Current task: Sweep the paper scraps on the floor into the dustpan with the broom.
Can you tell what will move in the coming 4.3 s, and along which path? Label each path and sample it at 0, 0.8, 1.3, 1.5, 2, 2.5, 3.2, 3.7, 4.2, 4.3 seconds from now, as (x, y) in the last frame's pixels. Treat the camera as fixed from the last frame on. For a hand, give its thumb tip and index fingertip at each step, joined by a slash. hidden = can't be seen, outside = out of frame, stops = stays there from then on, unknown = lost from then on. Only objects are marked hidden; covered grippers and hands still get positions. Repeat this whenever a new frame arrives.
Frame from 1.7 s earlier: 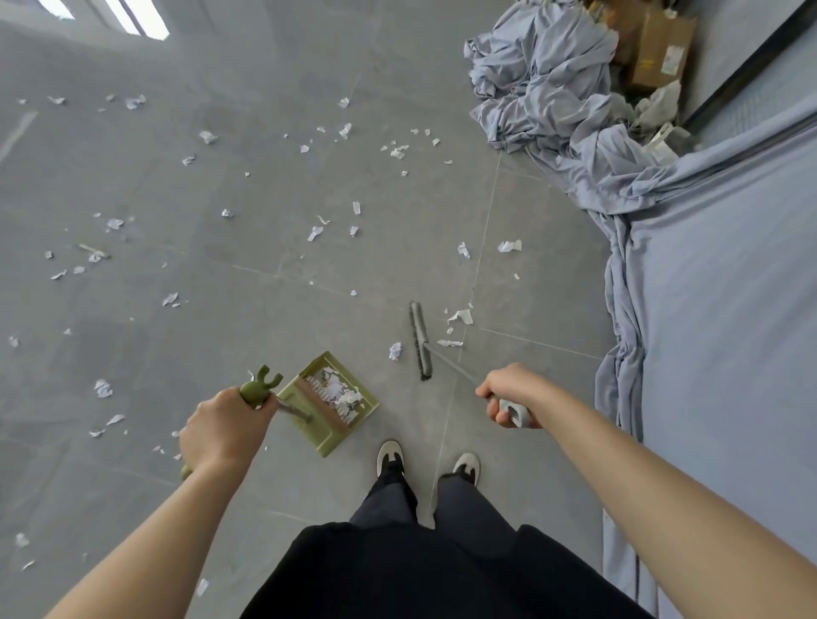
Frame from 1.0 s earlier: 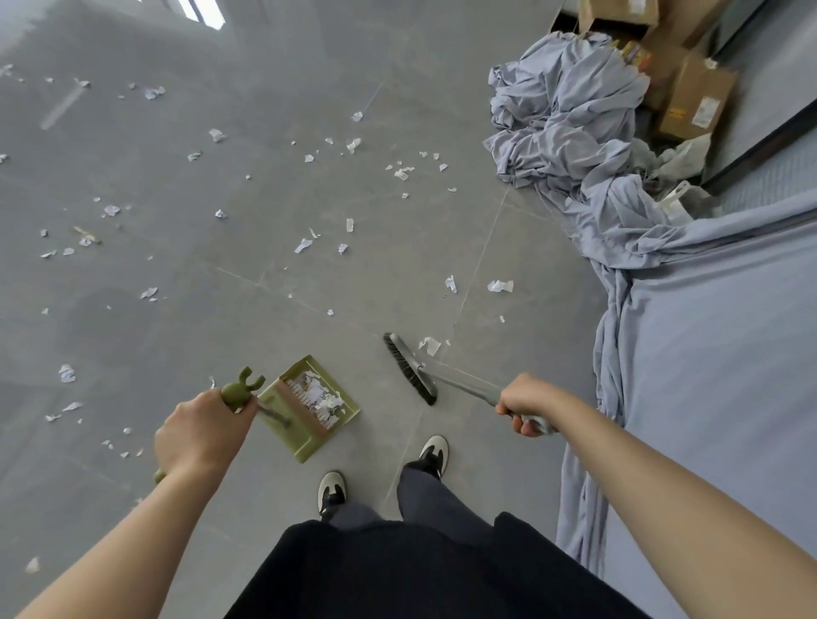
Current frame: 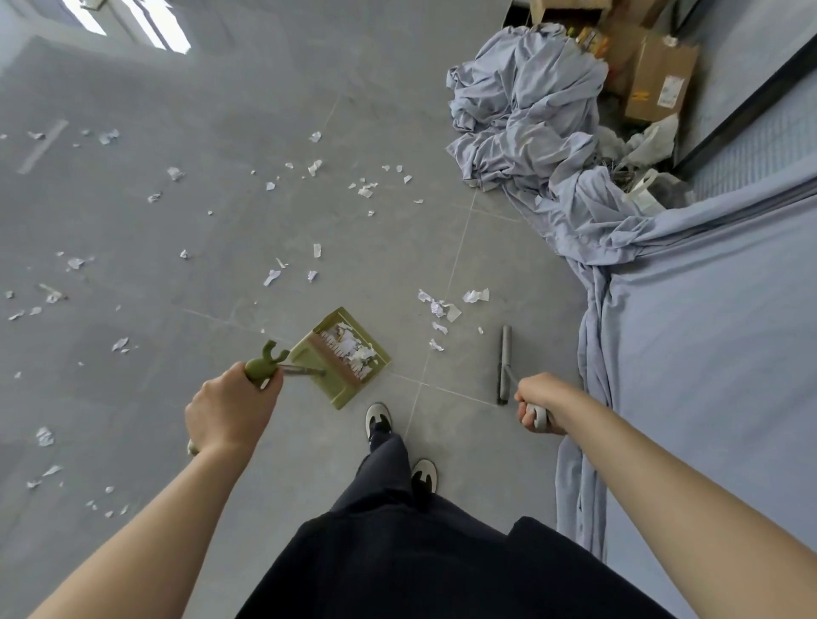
green long-handled dustpan: (337, 359) (326, 279) (354, 254) (364, 253) (374, 288) (360, 324) (345, 340) (330, 349) (309, 368) (306, 372)
gray broom: (507, 369) (428, 249) (482, 215) (491, 208) (449, 226) (467, 255) (403, 295) (356, 326) stops
left hand: (275, 366)/(255, 394) (281, 270)/(265, 291) (311, 246)/(297, 268) (322, 253)/(310, 277) (332, 288)/(318, 310) (321, 320)/(307, 345) (306, 340)/(294, 360) (298, 350)/(289, 373) (278, 380)/(272, 405) (275, 382)/(269, 406)
right hand: (531, 403)/(521, 394) (456, 281)/(455, 277) (509, 240)/(502, 232) (519, 239)/(515, 231) (523, 257)/(527, 260) (533, 290)/(529, 298) (473, 330)/(473, 334) (440, 346)/(430, 346) (436, 326)/(429, 335) (437, 333)/(431, 342)

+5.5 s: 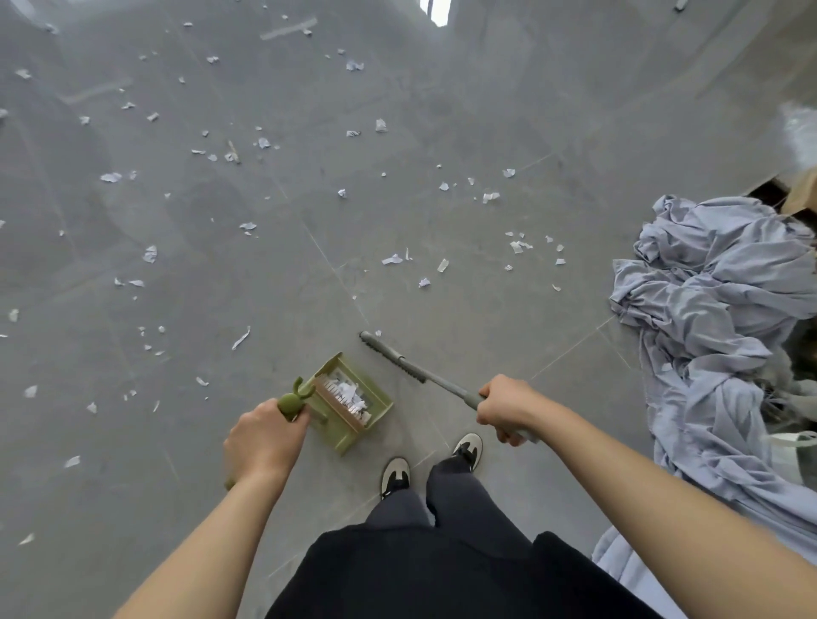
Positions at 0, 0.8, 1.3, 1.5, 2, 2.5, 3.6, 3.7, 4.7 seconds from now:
green long-handled dustpan: (342, 403) (370, 322) (410, 250) (422, 233) (421, 214) (384, 229) (548, 178) (561, 176) (573, 171)
gray broom: (414, 368) (423, 277) (465, 203) (504, 189) (466, 170) (419, 187) (616, 152) (635, 143) (630, 147)
left hand: (306, 401)/(287, 419) (325, 320)/(304, 348) (375, 250)/(356, 274) (390, 228)/(370, 248) (383, 204)/(367, 219) (354, 218)/(337, 236) (534, 169)/(515, 186) (545, 165)/(525, 181) (553, 158)/(536, 172)
right hand: (492, 418)/(484, 425) (480, 298)/(474, 294) (515, 225)/(503, 222) (547, 212)/(538, 207) (530, 190)/(529, 182) (477, 195)/(473, 191) (673, 166)/(678, 159) (686, 161)/(692, 152) (679, 166)/(683, 161)

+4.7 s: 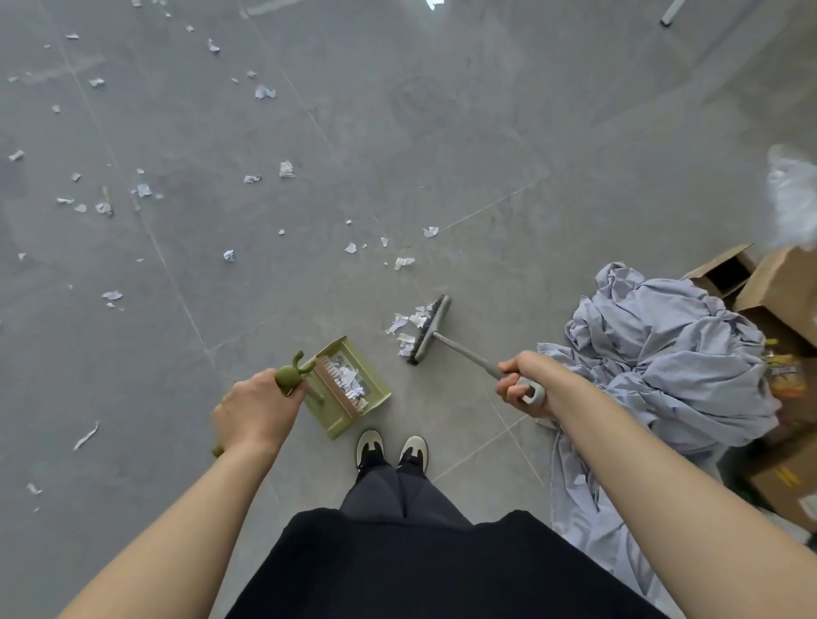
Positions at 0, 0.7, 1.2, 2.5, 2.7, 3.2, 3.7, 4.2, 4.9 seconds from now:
green long-handled dustpan: (341, 387) (341, 373) (337, 372) (320, 348) (317, 318) (330, 248) (338, 228) (310, 232) (244, 264)
gray broom: (442, 337) (447, 320) (418, 332) (360, 327) (373, 291) (433, 192) (453, 164) (349, 184) (331, 165)
left hand: (304, 376)/(283, 391) (299, 362)/(278, 377) (294, 359)/(272, 372) (269, 347)/(251, 369) (270, 321)/(254, 346) (284, 253)/(271, 281) (285, 239)/(278, 269) (260, 249)/(257, 280) (199, 307)/(205, 338)
right hand: (500, 374)/(503, 372) (496, 373)/(491, 382) (492, 384)/(482, 387) (449, 373)/(441, 382) (454, 337)/(448, 343) (486, 219)/(480, 212) (481, 193)/(475, 186) (394, 193)/(386, 186) (368, 186)/(364, 182)

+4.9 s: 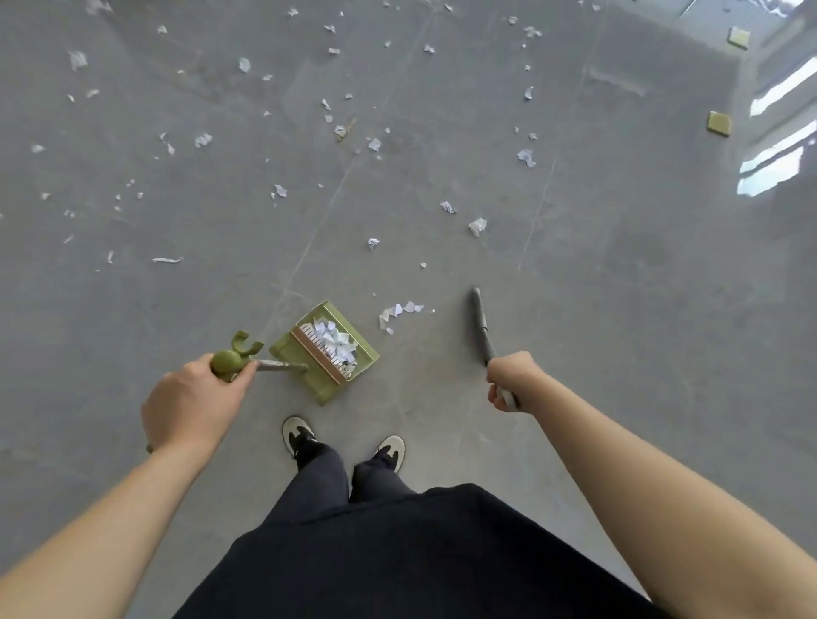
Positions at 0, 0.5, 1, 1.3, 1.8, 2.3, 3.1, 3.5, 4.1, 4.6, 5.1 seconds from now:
green long-handled dustpan: (324, 352) (210, 362) (90, 375) (64, 350) (97, 282) (105, 225) (14, 206) outside outside outside outside
gray broom: (484, 333) (327, 322) (203, 284) (237, 282) (320, 230) (189, 164) (181, 113) (65, 174) outside outside outside
left hand: (252, 359)/(227, 389) (132, 382)/(109, 414) (18, 386)/outside outside (9, 297)/outside (19, 244)/(1, 273) outside outside outside outside outside
right hand: (493, 384)/(494, 375) (350, 368)/(346, 357) (244, 315)/(243, 309) (265, 309)/(256, 299) (327, 258)/(322, 245) (201, 195)/(190, 182) (203, 166)/(194, 154) (90, 213)/(77, 202) outside/(1, 192) outside outside

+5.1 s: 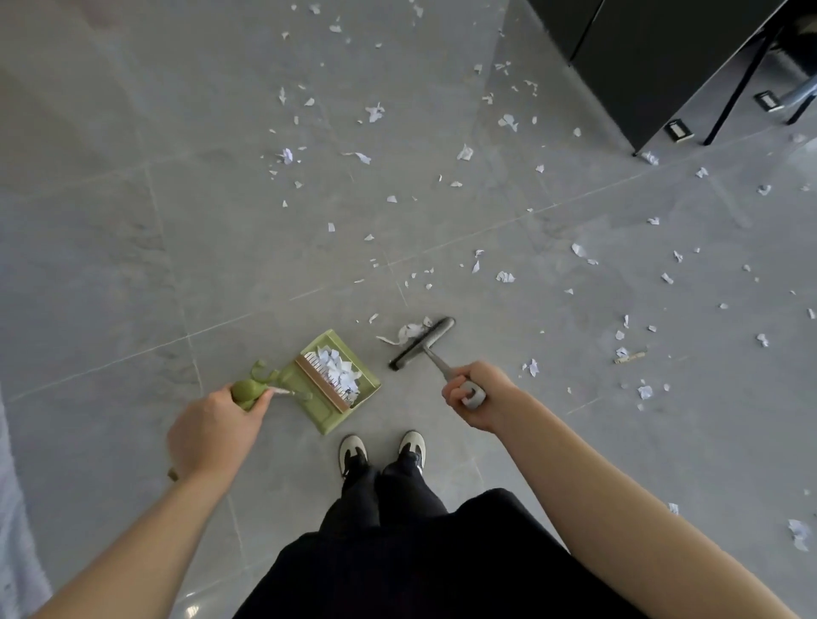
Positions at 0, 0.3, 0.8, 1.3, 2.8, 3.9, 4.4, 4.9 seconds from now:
green long-handled dustpan: (327, 382) (314, 370) (280, 358) (271, 349) (278, 302) (269, 190) (188, 141) (153, 138)
gray broom: (429, 351) (413, 322) (377, 312) (368, 306) (358, 271) (370, 171) (296, 160) (263, 126)
left hand: (271, 393)/(239, 419) (260, 373)/(233, 398) (228, 366)/(202, 390) (225, 347)/(204, 369) (233, 300)/(218, 326) (205, 186)/(189, 210) (136, 141)/(116, 161) (106, 136)/(84, 153)
right hand: (454, 385)/(460, 376) (449, 365)/(448, 358) (425, 368)/(424, 371) (424, 365)/(419, 364) (411, 345)/(411, 342) (399, 206)/(394, 201) (307, 191)/(301, 179) (283, 158)/(282, 150)

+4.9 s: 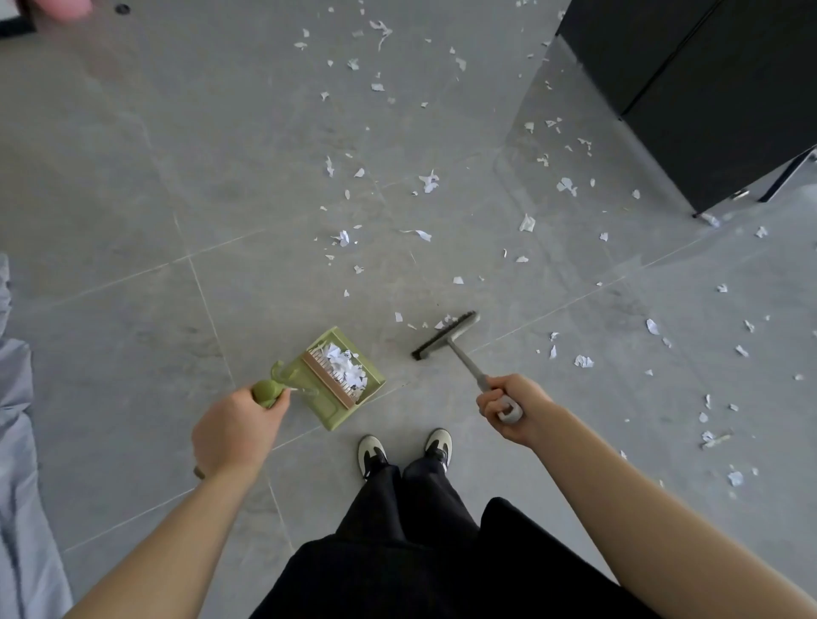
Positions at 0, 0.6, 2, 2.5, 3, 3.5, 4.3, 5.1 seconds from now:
green long-handled dustpan: (333, 378) (360, 362) (330, 256) (244, 244) (240, 234) (273, 210) (255, 192) (237, 194)
gray broom: (453, 345) (520, 370) (441, 266) (351, 209) (421, 225) (411, 176) (332, 155) (313, 138)
left hand: (286, 390)/(262, 415) (308, 364)/(281, 385) (275, 256)/(250, 275) (192, 249)/(169, 267) (177, 240)/(153, 259) (218, 215)/(192, 237) (205, 183)/(188, 207) (181, 197)/(174, 218)
right hand: (483, 388)/(488, 385) (534, 407)/(531, 400) (446, 302)/(447, 289) (386, 256)/(384, 251) (426, 257)/(424, 250) (425, 204)/(425, 197) (404, 159)/(404, 159) (381, 156)/(380, 154)

